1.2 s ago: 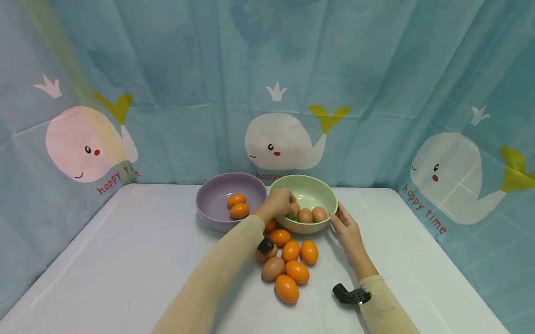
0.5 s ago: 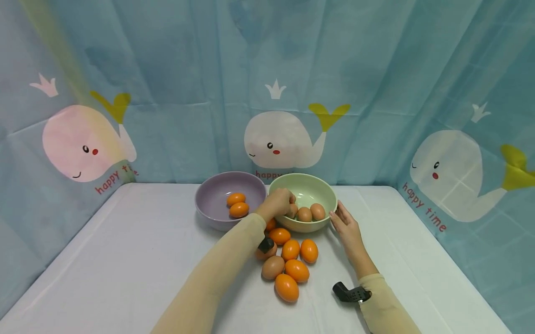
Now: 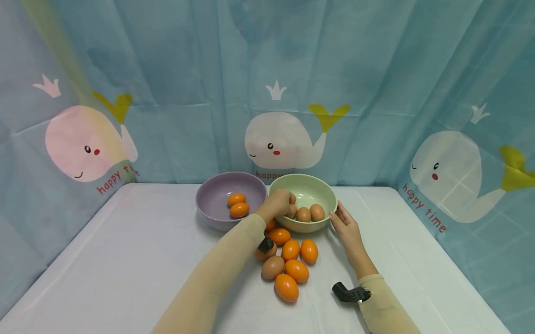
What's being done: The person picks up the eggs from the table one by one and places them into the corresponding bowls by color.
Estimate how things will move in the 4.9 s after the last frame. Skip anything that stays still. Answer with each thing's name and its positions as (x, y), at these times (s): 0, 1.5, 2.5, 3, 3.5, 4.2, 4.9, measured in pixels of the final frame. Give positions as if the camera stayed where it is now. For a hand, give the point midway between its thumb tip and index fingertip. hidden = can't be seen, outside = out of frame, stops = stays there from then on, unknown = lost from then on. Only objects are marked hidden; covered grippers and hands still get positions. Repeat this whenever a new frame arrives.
brown egg: (267, 251) (267, 251) (266, 250) (267, 250) (267, 250) (274, 231) (291, 205)
left hand: (283, 212) (263, 240) (263, 249) (263, 251) (261, 251) (268, 233) (288, 206)

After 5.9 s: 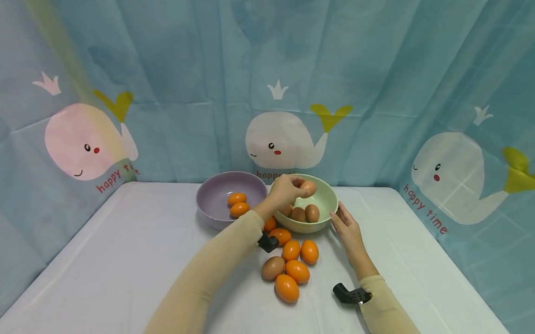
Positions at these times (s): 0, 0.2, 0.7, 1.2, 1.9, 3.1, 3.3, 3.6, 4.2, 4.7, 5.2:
brown egg: (307, 189) (306, 189) (305, 192) (304, 197) (304, 200) stops
left hand: (304, 188) (303, 188) (302, 192) (300, 196) (300, 199) (294, 193) (288, 203) (281, 222) (271, 245) (272, 253) (271, 263)

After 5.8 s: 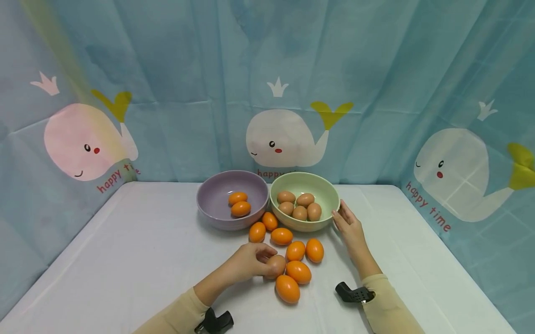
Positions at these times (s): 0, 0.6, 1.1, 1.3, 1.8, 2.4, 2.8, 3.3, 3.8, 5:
brown egg: (275, 266) (273, 254) (279, 227) (284, 219) (289, 203) (298, 198) (298, 198) (299, 201) (300, 203) (301, 205)
left hand: (272, 266) (270, 254) (275, 227) (280, 218) (288, 202) (296, 195) (296, 194) (297, 199) stops

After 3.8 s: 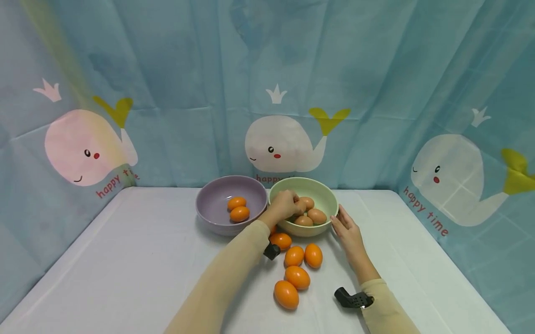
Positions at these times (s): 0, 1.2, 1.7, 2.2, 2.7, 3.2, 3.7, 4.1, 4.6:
left hand: (296, 207) (293, 207) (278, 237) (277, 259) (279, 277) (281, 286) (281, 291) (281, 294) (282, 296)

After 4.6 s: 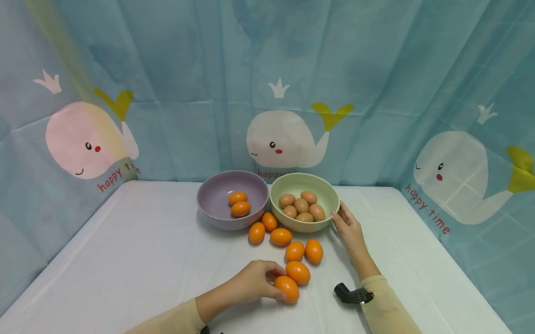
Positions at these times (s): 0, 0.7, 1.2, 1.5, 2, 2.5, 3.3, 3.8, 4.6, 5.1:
orange egg: (287, 289) (287, 289) (286, 287) (281, 275) (265, 231) (253, 203) (249, 191) (248, 194) (247, 201) (247, 203)
left hand: (282, 292) (283, 292) (282, 290) (276, 277) (258, 230) (247, 202) (241, 189) (242, 192) (241, 201) (241, 203)

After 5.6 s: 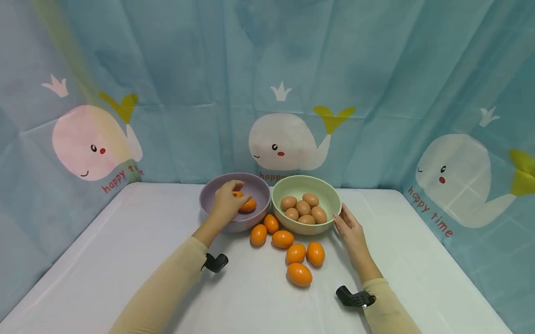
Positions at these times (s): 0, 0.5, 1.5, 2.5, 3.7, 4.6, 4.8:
orange egg: (258, 235) (258, 235) (258, 235) (258, 234) (261, 235) (250, 227) (247, 221)
left hand: (242, 191) (243, 209) (247, 244) (249, 240) (256, 236) (244, 228) (240, 221)

